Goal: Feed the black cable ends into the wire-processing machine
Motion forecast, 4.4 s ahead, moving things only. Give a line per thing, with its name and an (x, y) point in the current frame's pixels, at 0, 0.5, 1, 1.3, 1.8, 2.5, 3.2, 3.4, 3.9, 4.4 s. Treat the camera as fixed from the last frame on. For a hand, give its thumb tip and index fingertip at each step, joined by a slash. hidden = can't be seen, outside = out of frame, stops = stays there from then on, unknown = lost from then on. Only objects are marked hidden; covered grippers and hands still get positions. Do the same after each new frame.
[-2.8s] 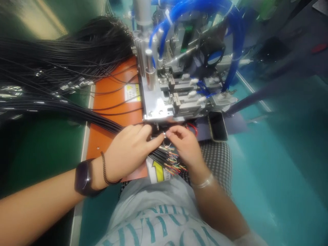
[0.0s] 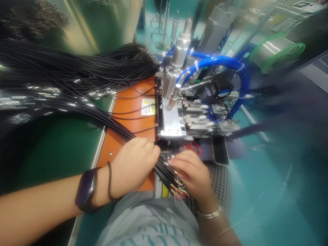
bundle of black cables with stripped ends: (115, 126) (119, 126) (118, 126) (119, 126) (119, 127) (120, 128) (123, 130) (125, 130) stops
left hand: (151, 157)/(154, 156) (157, 154)/(156, 155) (163, 155)/(156, 157) (161, 153)/(168, 149) (161, 153)/(162, 150) (161, 155)/(168, 148) (158, 156)/(171, 151) stops
right hand: (174, 167)/(167, 163) (170, 159)/(169, 159) (176, 154)/(175, 148) (176, 153)/(174, 153) (175, 153)/(173, 153) (174, 151)/(172, 152) (177, 151)/(175, 154) (176, 151)/(176, 154) (179, 148)/(176, 150) (176, 148)/(172, 145)

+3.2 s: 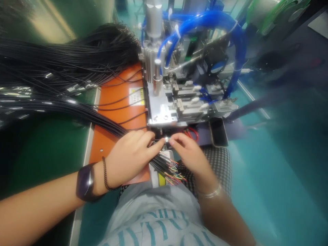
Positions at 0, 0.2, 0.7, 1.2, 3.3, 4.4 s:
bundle of black cables with stripped ends: (108, 124) (109, 125) (111, 125) (111, 127) (101, 123) (105, 123)
left hand: (150, 147)/(164, 140) (150, 147)/(164, 141) (151, 148)/(166, 140) (152, 147)/(165, 141) (142, 147)/(148, 145) (150, 146)/(156, 141)
right hand: (170, 140)/(169, 143) (170, 140)/(170, 143) (172, 137)/(170, 139) (170, 136)/(166, 134) (227, 140)/(225, 136) (168, 145)/(164, 143)

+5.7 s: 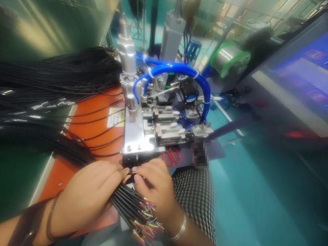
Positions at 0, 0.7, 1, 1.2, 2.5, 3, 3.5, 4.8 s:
bundle of black cables with stripped ends: (74, 152) (74, 152) (76, 153) (76, 153) (77, 154) (76, 155) (73, 154) (66, 154)
left hand: (119, 181)/(127, 176) (124, 180)/(137, 170) (126, 178)/(137, 170) (126, 179)/(135, 171) (126, 175)/(143, 168) (123, 176)/(143, 167) (121, 180)/(129, 174) (118, 185)/(135, 170)
right hand: (136, 176)/(131, 177) (149, 169)/(149, 175) (148, 167)/(148, 173) (148, 167)/(149, 173) (148, 163)/(148, 165) (147, 164)/(147, 165) (148, 163)/(149, 167) (139, 177)/(133, 176)

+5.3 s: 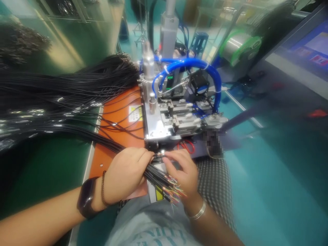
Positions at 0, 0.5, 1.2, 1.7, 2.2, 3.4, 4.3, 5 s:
left hand: (145, 163)/(153, 158) (147, 162)/(148, 164) (150, 162)/(161, 155) stops
right hand: (165, 159)/(164, 157) (162, 159)/(159, 162) (166, 155)/(165, 159) (167, 153)/(167, 156) (169, 151)/(168, 152) (168, 153)/(165, 154) (168, 155)/(166, 158) (168, 150)/(167, 151)

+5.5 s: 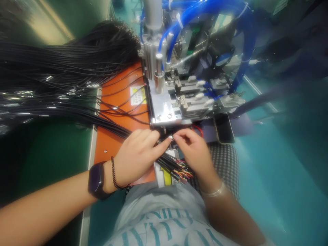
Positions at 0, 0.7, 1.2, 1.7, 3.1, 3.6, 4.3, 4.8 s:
bundle of black cables with stripped ends: (111, 126) (111, 127) (112, 127) (110, 126) (105, 129) (103, 131) (100, 128) (97, 126)
left hand: (157, 146)/(171, 139) (157, 146)/(171, 140) (155, 145)/(172, 139) (158, 146)/(162, 141) (151, 156)/(154, 150) (151, 150)/(155, 148) (150, 146)/(153, 149) (149, 144)/(152, 148)
right hand: (176, 136)/(174, 139) (177, 136)/(174, 138) (175, 136)/(173, 139) (175, 135)/(172, 134) (172, 135)/(174, 139) (176, 139)/(174, 139) (182, 155)/(174, 152) (178, 163)/(169, 163)

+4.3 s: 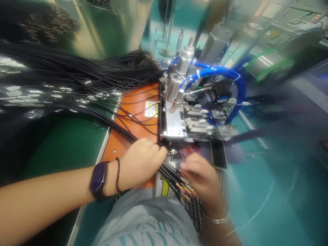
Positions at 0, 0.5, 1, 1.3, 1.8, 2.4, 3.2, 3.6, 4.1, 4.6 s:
bundle of black cables with stripped ends: (119, 129) (117, 127) (120, 126) (120, 131) (121, 128) (122, 128) (126, 128) (127, 128) (131, 129) (130, 130)
left hand: (156, 154)/(157, 157) (155, 152)/(156, 156) (163, 158)/(170, 152) (165, 162)/(167, 157) (165, 159)/(167, 156) (165, 156)/(160, 159) (164, 156)/(173, 151) (162, 155)/(173, 152) (162, 156)/(175, 152) (162, 156)/(164, 154)
right hand: (182, 167)/(177, 163) (178, 173)/(173, 170) (179, 155)/(176, 151) (174, 159)/(169, 159) (173, 158)/(174, 155) (177, 156)/(176, 156) (176, 153)/(175, 156) (176, 153)/(177, 155) (176, 149)/(176, 153) (177, 149)/(177, 151)

